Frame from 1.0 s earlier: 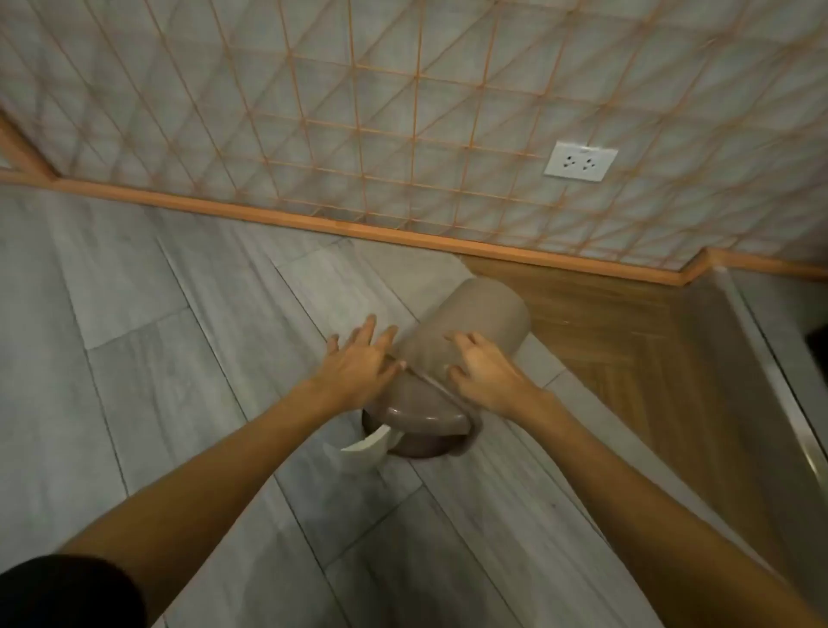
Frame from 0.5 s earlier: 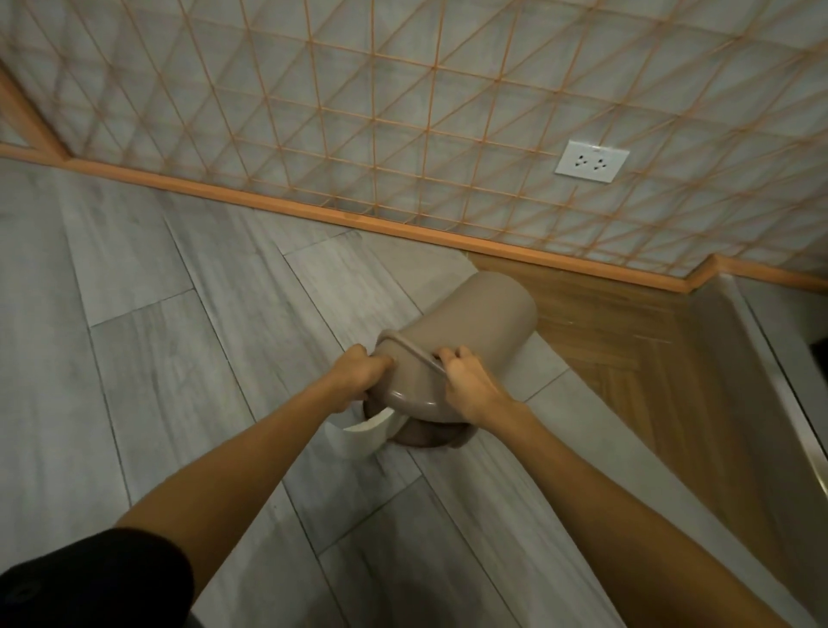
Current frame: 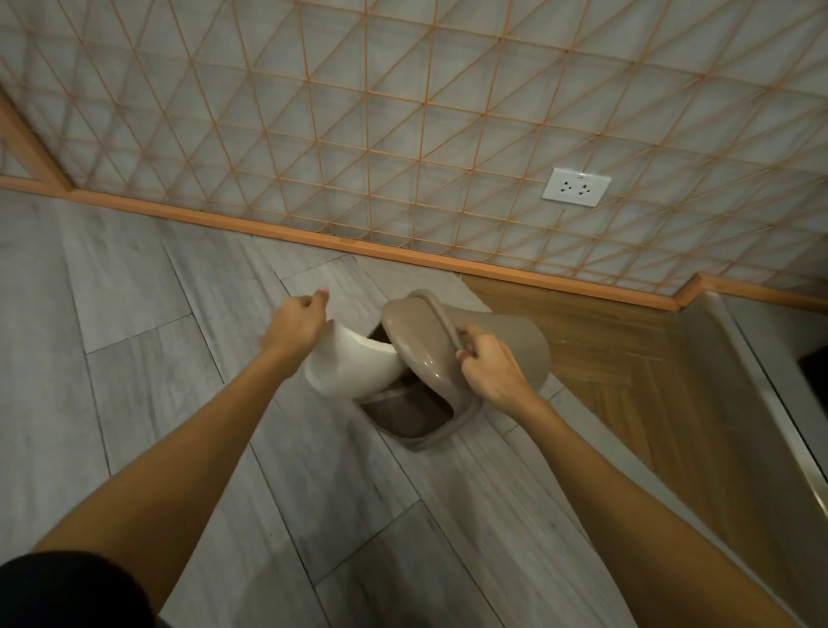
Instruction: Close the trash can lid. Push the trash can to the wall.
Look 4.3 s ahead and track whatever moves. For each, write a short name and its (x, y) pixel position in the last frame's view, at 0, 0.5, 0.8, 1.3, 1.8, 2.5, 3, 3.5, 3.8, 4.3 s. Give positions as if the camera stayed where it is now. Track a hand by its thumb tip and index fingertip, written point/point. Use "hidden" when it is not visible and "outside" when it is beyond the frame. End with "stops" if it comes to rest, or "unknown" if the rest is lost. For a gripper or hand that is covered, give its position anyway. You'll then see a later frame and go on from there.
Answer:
taupe trash can with white swing lid: (440, 366) (424, 344) (446, 324) (464, 345) (466, 347) (469, 345) (463, 298) (461, 254) (463, 242) (464, 240)
left hand: (321, 287)/(328, 310) (345, 306)/(355, 337) (382, 259)/(396, 282) (441, 280)/(410, 273) (443, 307)/(412, 268) (454, 393)/(456, 300) (454, 333)/(451, 249) (453, 265)/(416, 205) (457, 252)/(420, 198) (459, 249)/(424, 197)
right hand: (460, 352)/(453, 328) (486, 335)/(480, 311) (522, 338)/(514, 314) (538, 362)/(522, 340) (547, 357)/(550, 328) (494, 406)/(505, 322) (500, 345)/(489, 279) (493, 283)/(488, 223) (495, 267)/(492, 211) (496, 261)/(490, 204)

